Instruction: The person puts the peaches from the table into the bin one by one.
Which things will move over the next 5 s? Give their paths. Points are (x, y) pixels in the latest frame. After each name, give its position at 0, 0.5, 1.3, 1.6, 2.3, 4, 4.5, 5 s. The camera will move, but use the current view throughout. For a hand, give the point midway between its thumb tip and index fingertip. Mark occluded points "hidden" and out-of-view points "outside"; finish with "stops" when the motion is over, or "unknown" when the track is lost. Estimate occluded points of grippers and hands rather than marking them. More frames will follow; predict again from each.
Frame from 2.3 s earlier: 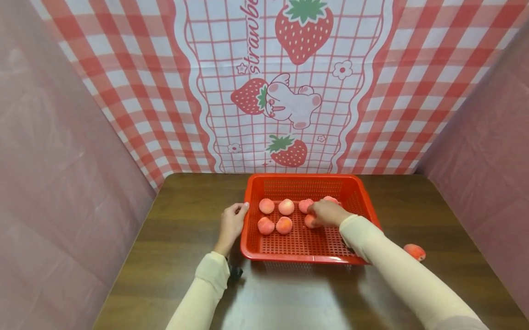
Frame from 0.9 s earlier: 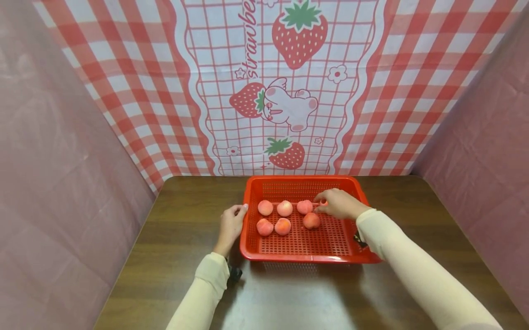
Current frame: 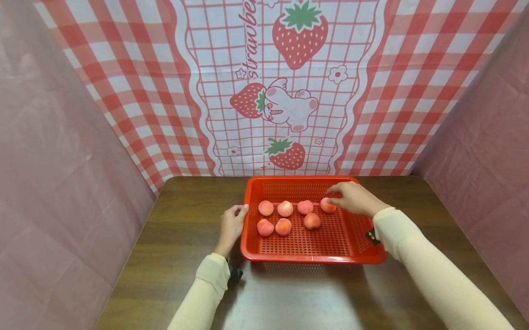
right hand: (330, 197) (342, 195) (365, 196) (376, 201) (392, 213) unknown

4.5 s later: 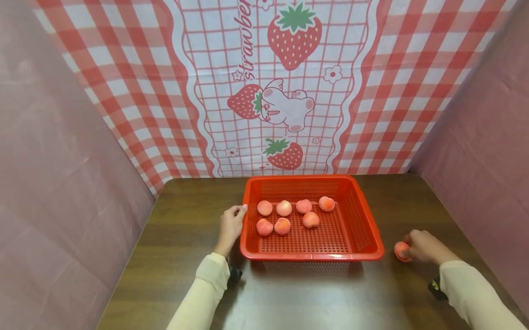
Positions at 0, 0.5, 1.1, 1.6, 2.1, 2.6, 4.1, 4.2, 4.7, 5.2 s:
pink-red peach: (403, 251) (402, 251) (402, 251) (404, 252) (404, 252) (403, 253) (406, 240) (406, 237) (403, 223) (393, 208)

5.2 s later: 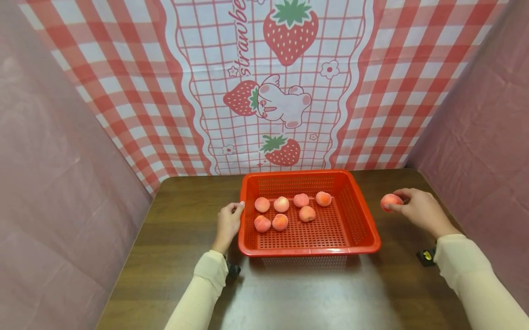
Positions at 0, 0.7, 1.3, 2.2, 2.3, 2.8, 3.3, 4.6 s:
pink-red peach: (391, 203) (369, 190) (355, 189) (340, 192) (337, 193) (331, 196) (327, 205) (328, 213)
right hand: (393, 200) (370, 187) (356, 187) (340, 190) (339, 192) (333, 194) (328, 201) (330, 210)

